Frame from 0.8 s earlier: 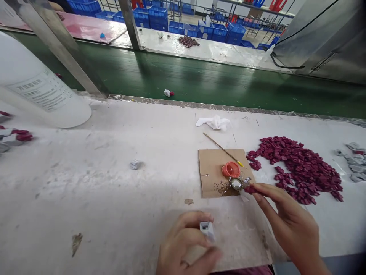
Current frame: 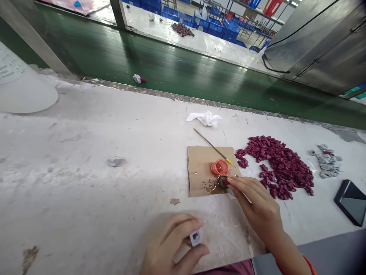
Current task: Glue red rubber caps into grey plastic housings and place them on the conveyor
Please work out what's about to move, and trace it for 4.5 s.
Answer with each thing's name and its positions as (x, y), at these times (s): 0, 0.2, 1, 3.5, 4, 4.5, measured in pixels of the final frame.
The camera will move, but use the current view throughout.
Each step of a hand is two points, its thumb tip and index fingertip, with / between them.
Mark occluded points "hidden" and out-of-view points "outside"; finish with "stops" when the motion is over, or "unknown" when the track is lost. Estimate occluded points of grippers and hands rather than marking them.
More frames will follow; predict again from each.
grey plastic housing: (196, 238) (202, 229) (198, 232) (197, 85) stops
red rubber cap: (226, 183) (229, 181) (204, 228) hidden hidden hidden
grey plastic housing: (115, 161) (115, 161) (115, 161) hidden (196, 223) (204, 230)
red rubber cap: hidden hidden hidden (257, 203) (231, 184) (229, 183)
left hand: (203, 247)/(203, 225) (198, 239)/(203, 222) (197, 232)/(197, 236) unknown
right hand: (235, 186)/(227, 183) (236, 187)/(230, 182) (213, 233)/(207, 233) (262, 210)/(263, 203) (238, 191)/(230, 185) (237, 189)/(230, 184)

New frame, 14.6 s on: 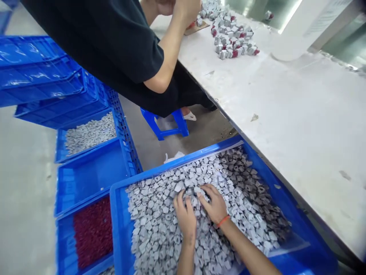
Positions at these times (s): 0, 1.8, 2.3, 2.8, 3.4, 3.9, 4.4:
handful of grey housings: (193, 197) hidden (252, 185) (317, 96) (310, 91) stops

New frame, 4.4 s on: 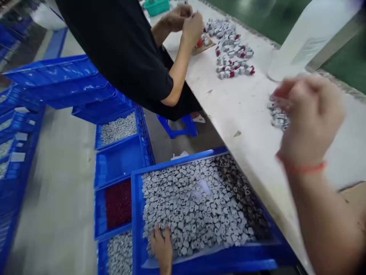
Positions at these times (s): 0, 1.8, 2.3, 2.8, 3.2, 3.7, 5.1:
handful of grey housings: hidden (190, 213) (176, 215) (184, 204) (279, 132) (284, 134) hidden
left hand: (168, 222)/(164, 218) (183, 208)/(187, 206) (167, 209)/(168, 205) (175, 199)/(173, 196) (272, 115)/(265, 113) (286, 160)/(283, 127) (187, 226)/(187, 218)
right hand: (293, 106)/(253, 120) (189, 206)/(190, 202) (172, 206)/(175, 201) (184, 206)/(183, 186) (291, 112)/(284, 111) (306, 115)/(302, 108) (203, 208)/(204, 201)

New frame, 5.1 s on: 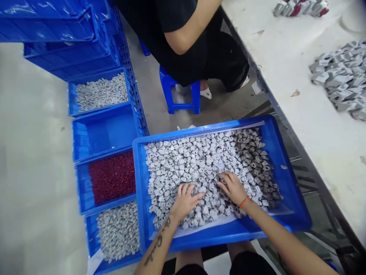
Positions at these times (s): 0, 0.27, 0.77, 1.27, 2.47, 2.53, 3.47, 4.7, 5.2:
handful of grey housings: hidden hidden (196, 172) (193, 170) outside outside hidden hidden hidden
handful of grey housings: hidden hidden hidden hidden hidden hidden hidden (191, 154) (188, 161)
left hand: (200, 199)/(199, 191) (183, 168)/(175, 160) (185, 165)/(180, 163) (188, 164)/(186, 163) outside outside (187, 154)/(183, 151) (185, 147)/(181, 145) (181, 156)/(179, 152)
right hand: (218, 181)/(218, 176) (213, 156)/(218, 148) (202, 160)/(206, 157) unknown

